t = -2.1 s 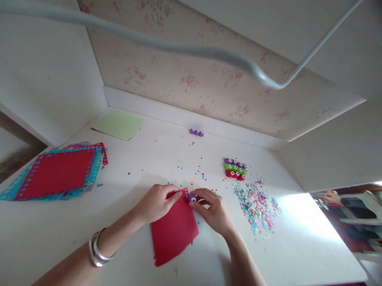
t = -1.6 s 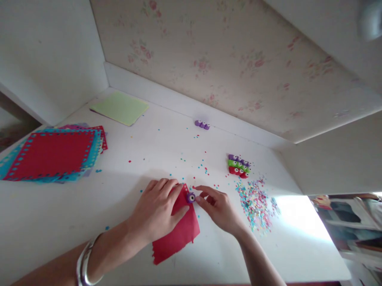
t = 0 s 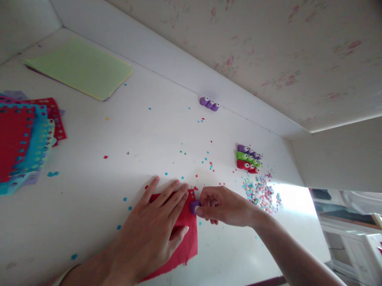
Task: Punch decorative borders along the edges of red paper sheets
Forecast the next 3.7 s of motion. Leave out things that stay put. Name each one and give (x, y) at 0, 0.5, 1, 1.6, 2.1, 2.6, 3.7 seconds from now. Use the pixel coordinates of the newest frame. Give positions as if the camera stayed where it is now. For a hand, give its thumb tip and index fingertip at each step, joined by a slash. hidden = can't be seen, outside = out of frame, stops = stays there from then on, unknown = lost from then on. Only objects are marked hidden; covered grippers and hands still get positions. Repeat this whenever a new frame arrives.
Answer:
red paper sheet: (176, 238) (175, 237) (175, 238) (175, 238) (171, 226) (172, 254) (173, 249)
purple craft punch: (195, 207) (195, 207) (194, 209) (195, 208) (201, 204) (201, 219) (266, 172)
left hand: (186, 223)/(194, 193) (184, 223)/(193, 193) (184, 224)/(193, 194) (184, 223)/(194, 195) (203, 236)/(215, 216) (197, 236)/(205, 205) (185, 219)/(194, 199)
right hand: (196, 211)/(205, 211) (194, 212)/(209, 223) (194, 215)/(208, 223) (193, 216)/(211, 221) (209, 215)/(212, 223) (197, 220)/(211, 227) (265, 174)/(255, 173)

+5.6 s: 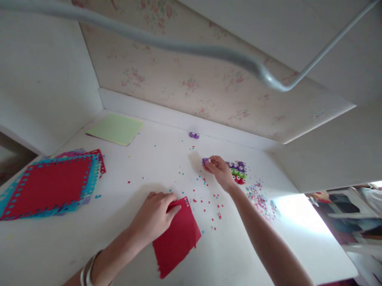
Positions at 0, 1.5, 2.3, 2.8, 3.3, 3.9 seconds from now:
purple craft punch: (206, 162) (193, 215) stops
left hand: (179, 205)/(179, 207) (182, 208)/(185, 208) (187, 227)/(190, 205) stops
right hand: (206, 162)/(207, 160) (193, 222)/(191, 213) (195, 216)/(201, 221) stops

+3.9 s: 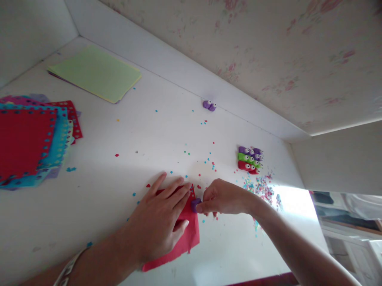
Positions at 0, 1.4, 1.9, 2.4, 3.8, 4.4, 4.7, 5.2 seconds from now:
purple craft punch: (196, 205) (210, 212) (216, 210) hidden (253, 149) stops
purple craft punch: (212, 107) (212, 107) (212, 107) (212, 107) (215, 115) (211, 190) (205, 196) (204, 198)
left hand: (190, 219)/(196, 194) (187, 212)/(196, 193) (185, 206)/(194, 190) (183, 204)/(194, 190) (175, 201)/(178, 181) (184, 193)/(185, 179) (188, 199)/(191, 189) (187, 197)/(190, 189)
right hand: (197, 211)/(208, 217) (216, 220)/(217, 213) (225, 213)/(219, 217) unknown

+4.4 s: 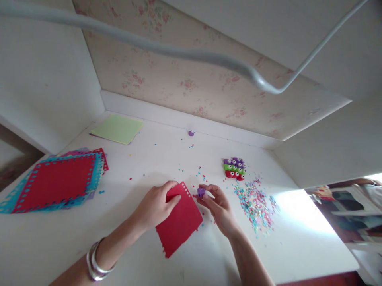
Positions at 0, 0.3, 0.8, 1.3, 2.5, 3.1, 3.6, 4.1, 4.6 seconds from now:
red paper sheet: (178, 219) (179, 224) (177, 225) (178, 224) (179, 226) (178, 229) (176, 226) (177, 226) (178, 221)
purple craft punch: (201, 193) (199, 200) (198, 200) (199, 201) (199, 202) (193, 209) stops
left hand: (180, 195)/(180, 186) (183, 197)/(184, 192) (182, 197)/(184, 192) (182, 198)/(184, 193) (182, 197)/(184, 193) (182, 199)/(185, 193) (190, 224)/(188, 197) stops
right hand: (206, 195)/(206, 192) (204, 201)/(201, 197) (202, 205)/(199, 201) (203, 204)/(200, 199) (203, 205)/(200, 200) (194, 214)/(191, 206) (195, 208)/(195, 210) (194, 213)/(198, 213) (194, 214)/(211, 216)

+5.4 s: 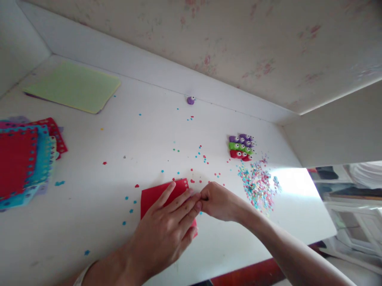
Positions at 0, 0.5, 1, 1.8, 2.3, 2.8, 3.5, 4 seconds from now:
red paper sheet: (168, 211) (164, 228) (168, 234) (169, 224) (167, 224) (166, 218) (166, 224) (172, 230)
purple craft punch: (198, 199) (200, 205) (211, 202) (241, 132) (240, 134) stops
purple craft punch: (191, 100) (191, 100) (191, 100) (191, 100) (191, 100) (190, 98) (196, 158) (198, 193)
left hand: (198, 228)/(205, 206) (186, 223)/(187, 189) (181, 208)/(183, 183) (174, 199)/(176, 179) (171, 196)/(171, 176) (162, 194)/(165, 177) (170, 189)/(169, 194) (175, 195)/(173, 199)
right hand: (202, 208)/(212, 212) (203, 210)/(211, 214) (216, 207)/(211, 210) (248, 132)/(244, 131) (243, 129)/(239, 124) (188, 105)/(187, 96) (202, 158)/(195, 154) (206, 201)/(199, 191)

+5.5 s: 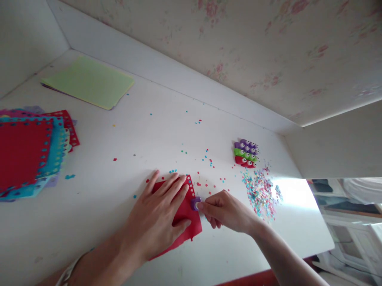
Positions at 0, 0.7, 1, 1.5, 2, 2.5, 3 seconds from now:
red paper sheet: (176, 216) (171, 204) (172, 203) (168, 222) (172, 222) (173, 221) (174, 218)
purple craft punch: (196, 203) (204, 197) (205, 198) (207, 213) (223, 211) (261, 145) (248, 137)
left hand: (191, 218)/(193, 186) (206, 227)/(209, 201) (206, 230)/(211, 206) (189, 215)/(193, 186) (188, 208)/(192, 186) (189, 205)/(196, 189) (189, 203)/(193, 187)
right hand: (197, 204)/(213, 225) (205, 207)/(214, 223) (208, 210)/(211, 222) (208, 208)/(216, 227) (221, 206)/(212, 210) (265, 147)/(257, 145) (251, 138)/(243, 138)

